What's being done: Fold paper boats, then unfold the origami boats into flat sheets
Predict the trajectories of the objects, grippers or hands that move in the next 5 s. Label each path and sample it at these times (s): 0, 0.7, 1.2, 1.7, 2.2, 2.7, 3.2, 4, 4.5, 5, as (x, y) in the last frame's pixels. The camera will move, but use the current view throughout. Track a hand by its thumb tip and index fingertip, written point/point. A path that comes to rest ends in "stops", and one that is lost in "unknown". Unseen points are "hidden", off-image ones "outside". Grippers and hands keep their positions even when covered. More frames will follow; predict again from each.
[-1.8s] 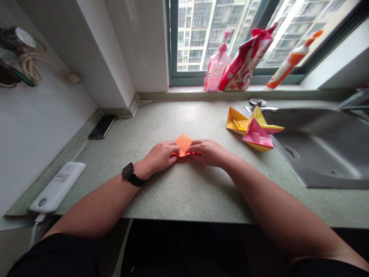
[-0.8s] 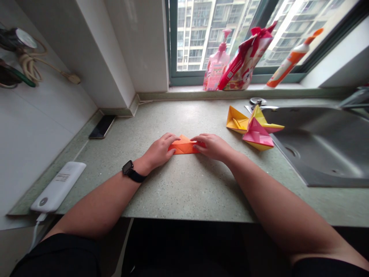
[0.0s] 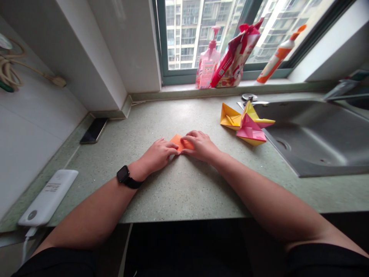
orange origami paper: (180, 143) (185, 145) (181, 143) (178, 144) (176, 146) (176, 146) (180, 142) (177, 154) stops
left hand: (170, 154)/(180, 157) (172, 155)/(180, 158) (176, 156)/(185, 157) (174, 157)/(175, 159) (162, 157)/(159, 162) (165, 146)/(167, 141) (171, 157)/(176, 157) (177, 158)/(176, 157) (177, 161)/(181, 161) (177, 160)/(179, 162)
right hand: (181, 151)/(180, 143) (201, 151)/(198, 133) (187, 144)/(181, 144) (185, 149)/(181, 149) (185, 150)/(181, 150) (184, 153)/(181, 151) (189, 144)/(184, 143) (185, 154)/(183, 157) (190, 153)/(187, 157) (187, 151)/(189, 154)

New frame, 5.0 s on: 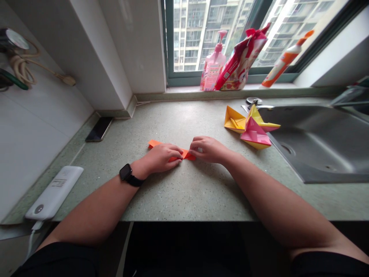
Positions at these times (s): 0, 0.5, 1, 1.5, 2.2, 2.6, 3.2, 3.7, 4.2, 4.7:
orange origami paper: (182, 153) (180, 154) (181, 154) (182, 154) (179, 152) (183, 149) (185, 143) stops
left hand: (181, 161)/(183, 163) (181, 164)/(187, 160) (180, 164)/(184, 164) (180, 165)/(186, 164) (177, 160)/(175, 154) (177, 161)/(176, 155) (179, 163)/(178, 157) (182, 159)/(179, 163) (180, 157)/(185, 153) (179, 157)/(179, 158)
right hand: (190, 152)/(192, 155) (189, 152)/(185, 145) (184, 157)/(182, 140) (194, 149)/(190, 135) (197, 148)/(190, 153) (202, 143)/(193, 145) (189, 149)/(188, 149) (188, 151)/(185, 153) (189, 151)/(184, 156) (186, 158)/(182, 161)

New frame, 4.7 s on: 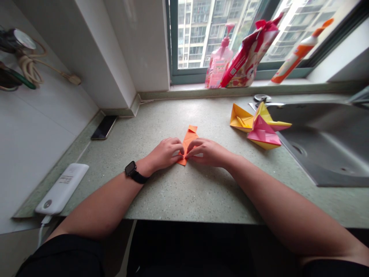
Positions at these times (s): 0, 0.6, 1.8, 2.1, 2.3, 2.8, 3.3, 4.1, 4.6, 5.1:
orange origami paper: (187, 143) (187, 143) (187, 146) (191, 145) (191, 144) (193, 137) (195, 132) (184, 140) (184, 146) (186, 147)
left hand: (183, 156)/(183, 157) (181, 162)/(184, 165) (173, 163)/(176, 170) (175, 160)/(178, 166) (177, 158)/(180, 160) (180, 155)/(181, 142) (176, 146)/(179, 142) (164, 136)/(170, 131) (173, 145)/(179, 136) (182, 154)/(187, 152)
right hand: (190, 158)/(186, 160) (189, 159)/(189, 162) (193, 148)/(191, 153) (201, 136)/(198, 129) (197, 140)/(193, 133) (198, 133)/(199, 120) (203, 128)/(197, 125) (191, 152)/(186, 153) (188, 160)/(182, 163) (192, 159)/(185, 163)

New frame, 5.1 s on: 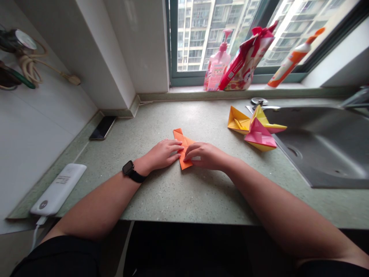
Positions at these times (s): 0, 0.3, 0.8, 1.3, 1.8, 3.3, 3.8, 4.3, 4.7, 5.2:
left hand: (181, 155)/(185, 154) (183, 162)/(188, 151) (184, 162)/(187, 157) (186, 169)/(189, 153) (186, 170)/(189, 151) (171, 148)/(169, 146) (168, 147)/(166, 137) (174, 152)/(183, 148) (181, 157)/(187, 152) (183, 161)/(192, 159)
right hand: (190, 160)/(183, 164) (188, 164)/(184, 167) (186, 163)/(186, 164) (185, 163)/(184, 159) (186, 162)/(189, 154) (192, 162)/(177, 162) (196, 155)/(187, 149) (193, 155)/(191, 155) (193, 157)/(192, 158) (192, 152)/(194, 157)

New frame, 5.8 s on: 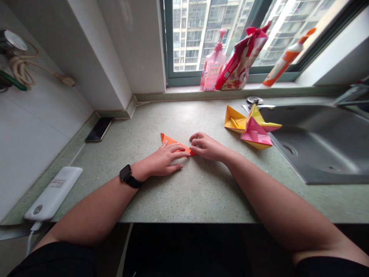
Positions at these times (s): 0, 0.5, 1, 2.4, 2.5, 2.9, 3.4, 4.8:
orange origami paper: (175, 145) (175, 144) (176, 144) (176, 151) (175, 150) (181, 151) (185, 157) (182, 136)
left hand: (182, 167)/(191, 158) (183, 168)/(192, 157) (182, 168)/(189, 162) (169, 142)/(173, 140) (166, 142)/(168, 136) (176, 152)/(174, 142) (182, 164)/(184, 148) (181, 146)/(178, 129)
right hand: (189, 149)/(191, 153) (189, 149)/(190, 149) (187, 156)/(185, 145) (190, 157)/(186, 143) (190, 157)/(186, 143) (190, 141)/(186, 137) (190, 138)/(186, 139) (185, 145)/(186, 126)

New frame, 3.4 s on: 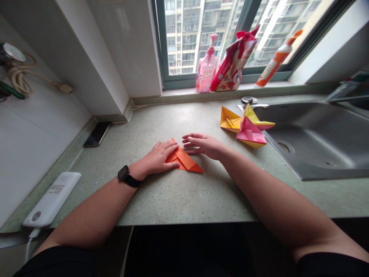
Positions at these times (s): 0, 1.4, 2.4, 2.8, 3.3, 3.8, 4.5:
orange origami paper: (183, 158) (178, 137) (182, 145) (185, 144) (185, 146) (180, 147) (179, 148)
left hand: (179, 165)/(182, 149) (177, 147)/(174, 130) (178, 151)/(175, 131) (185, 158)/(178, 130) (179, 150)/(177, 132) (167, 144)/(174, 138) (164, 148)/(175, 144)
right hand: (186, 139)/(183, 140) (181, 146)/(181, 127) (185, 147)/(179, 135) (183, 148)/(180, 140) (189, 142)/(181, 134) (192, 145)/(183, 136) (192, 145)/(182, 143)

